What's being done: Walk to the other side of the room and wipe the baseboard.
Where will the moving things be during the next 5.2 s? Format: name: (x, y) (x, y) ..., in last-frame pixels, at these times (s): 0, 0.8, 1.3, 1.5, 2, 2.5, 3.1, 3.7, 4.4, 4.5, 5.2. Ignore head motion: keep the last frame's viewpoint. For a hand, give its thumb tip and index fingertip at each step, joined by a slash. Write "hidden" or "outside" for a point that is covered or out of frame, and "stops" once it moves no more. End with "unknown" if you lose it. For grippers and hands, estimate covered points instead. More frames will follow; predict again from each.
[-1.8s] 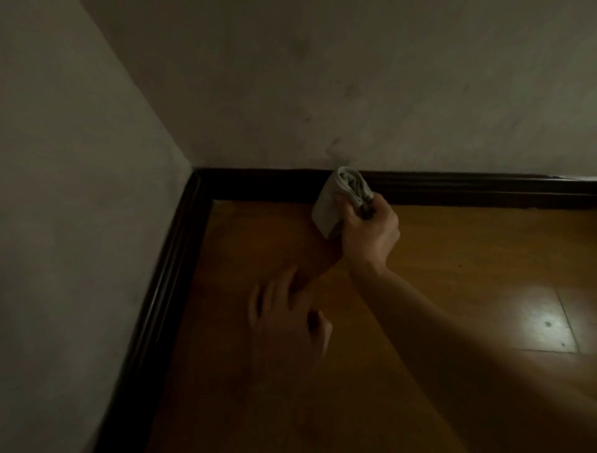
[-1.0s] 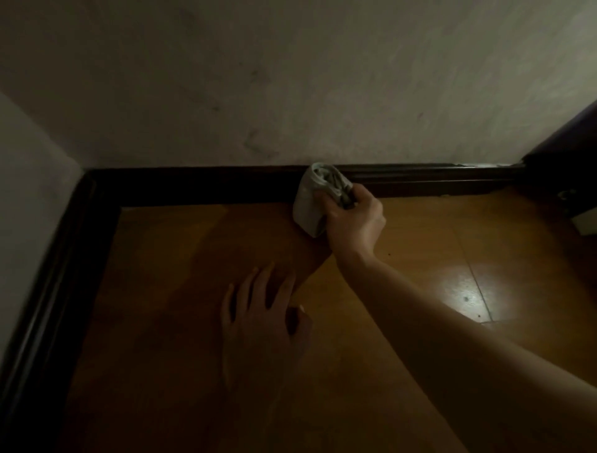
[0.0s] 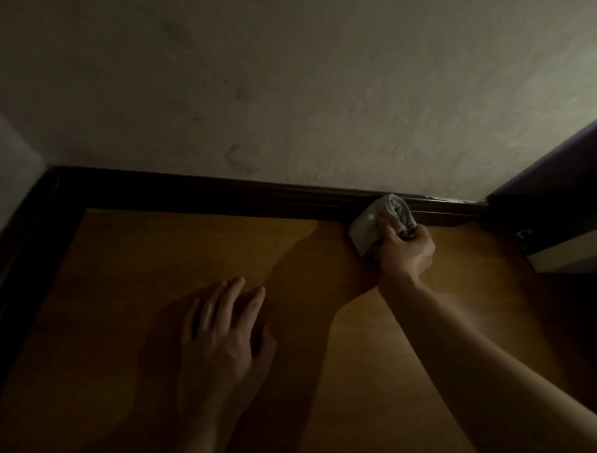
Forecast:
folded grey cleaning cloth: (380, 223) (330, 221) (320, 210) (332, 210) (349, 212) (378, 215) (421, 222) (381, 223) (369, 215) (392, 215) (417, 221)
left hand: (264, 333)/(258, 296) (262, 335)/(259, 301) (274, 329)/(268, 299) (303, 319)/(299, 289) (309, 323)/(299, 288) (317, 321)/(306, 287) (319, 321)/(304, 283) (318, 321)/(304, 285) (314, 322)/(302, 288) (314, 321)/(300, 289) (360, 316)/(345, 290)
right hand: (386, 220)/(393, 225) (336, 218)/(344, 230) (322, 204)/(331, 211) (336, 202)/(344, 207) (353, 203)/(360, 211) (379, 207)/(388, 214) (425, 220)/(431, 231) (384, 227)/(392, 237) (372, 211)/(380, 209) (395, 210)/(403, 210) (421, 218)/(427, 216)

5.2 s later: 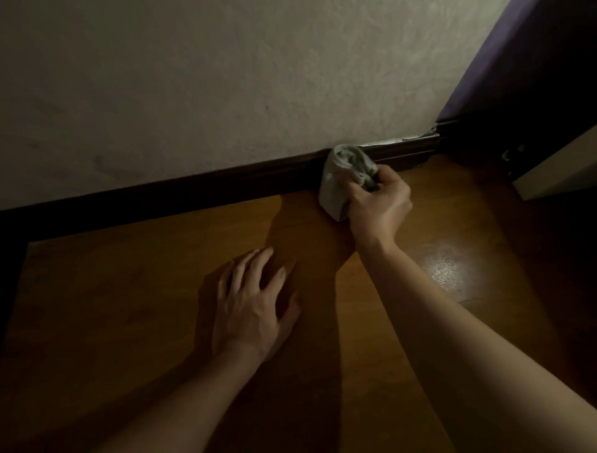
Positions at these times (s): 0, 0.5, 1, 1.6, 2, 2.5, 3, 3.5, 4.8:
folded grey cleaning cloth: (344, 179) (385, 171) (373, 177) (350, 179) (303, 189) (390, 170) (429, 160) (426, 165) (340, 176)
right hand: (345, 175)/(355, 170) (383, 163)/(397, 157) (375, 178)/(386, 184) (349, 181)/(361, 182) (304, 188)/(312, 189) (389, 160)/(402, 158) (428, 152)/(443, 146) (427, 169)/(435, 166) (340, 170)/(352, 166)

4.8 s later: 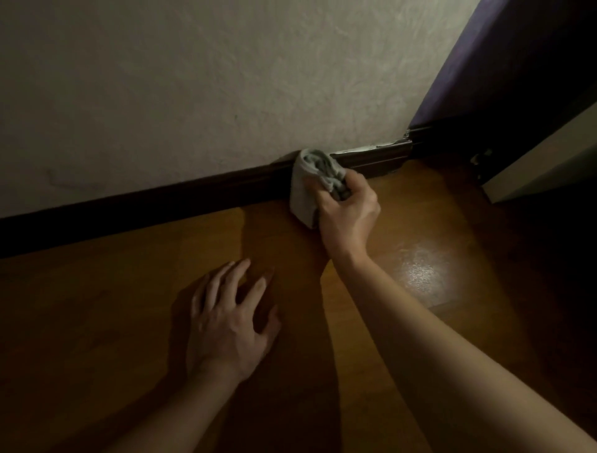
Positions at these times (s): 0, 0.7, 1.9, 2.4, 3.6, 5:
folded grey cleaning cloth: (315, 184) (427, 164) (311, 172) hidden hidden hidden
left hand: (275, 309)/(263, 283) (274, 309)/(268, 273) (250, 287)/(237, 246) unknown
right hand: (315, 178)/(327, 174) (428, 155)/(438, 153) (316, 161)/(314, 160) unknown

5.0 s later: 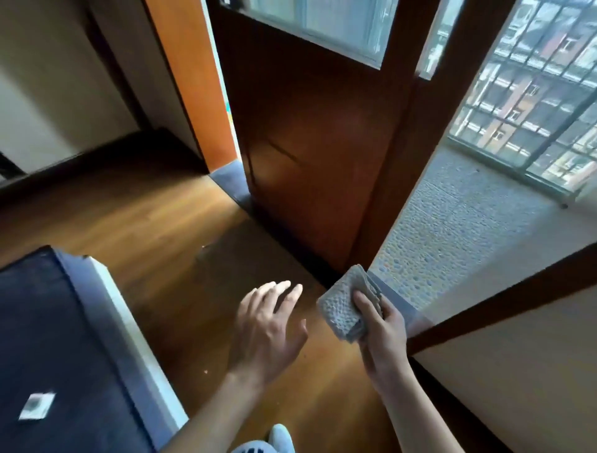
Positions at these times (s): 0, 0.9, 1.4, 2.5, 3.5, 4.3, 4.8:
folded grey cleaning cloth: (348, 303) (228, 161) (174, 139) (59, 84) outside outside outside
left hand: (303, 319)/(295, 290) (205, 191)/(193, 183) (158, 167)/(146, 159) (39, 102)/(31, 104) outside outside outside
right hand: (355, 298)/(351, 291) (227, 153)/(227, 157) (173, 133)/(172, 135) (57, 79)/(61, 86) outside outside outside

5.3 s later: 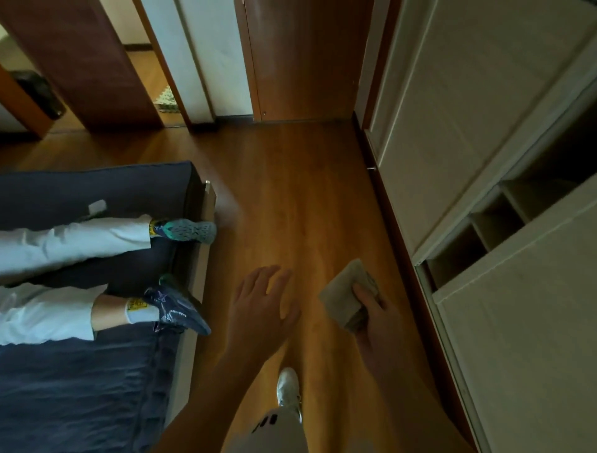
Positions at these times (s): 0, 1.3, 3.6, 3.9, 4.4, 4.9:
folded grey cleaning cloth: (350, 294) (307, 82) (143, 13) (106, 9) (65, 8) outside
left hand: (296, 304)/(287, 277) (281, 97)/(275, 94) (130, 20)/(121, 23) (96, 18)/(88, 22) (57, 22)/(47, 23) (5, 12)/outside
right hand: (355, 291)/(353, 282) (309, 74)/(308, 79) (142, 9)/(142, 11) (104, 4)/(106, 8) (62, 3)/(64, 9) outside

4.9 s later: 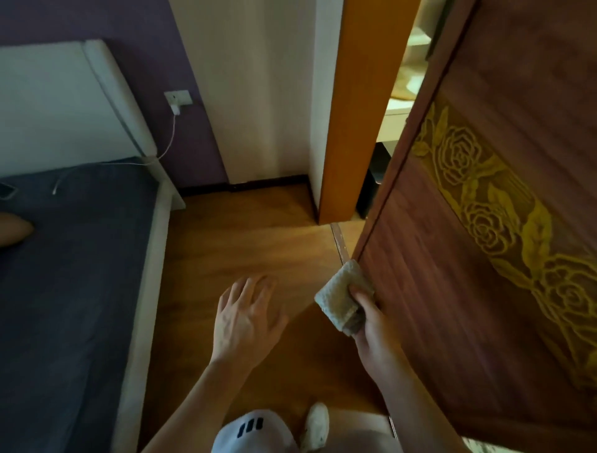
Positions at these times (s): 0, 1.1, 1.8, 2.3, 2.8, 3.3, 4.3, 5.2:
folded grey cleaning cloth: (344, 296) (241, 126) (255, 74) (255, 72) (270, 135) (279, 197) stops
left hand: (280, 309)/(269, 286) (209, 144)/(206, 132) (226, 81)/(225, 79) (226, 74)/(227, 73) (249, 138)/(252, 136) (270, 191)/(274, 187) (278, 197)/(278, 198) (277, 198)/(279, 194)
right hand: (349, 290)/(351, 281) (241, 120)/(247, 121) (258, 68)/(260, 72) (257, 68)/(259, 70) (271, 131)/(273, 136) (279, 194)/(280, 196) (281, 197)/(287, 196) (288, 201)/(290, 198)

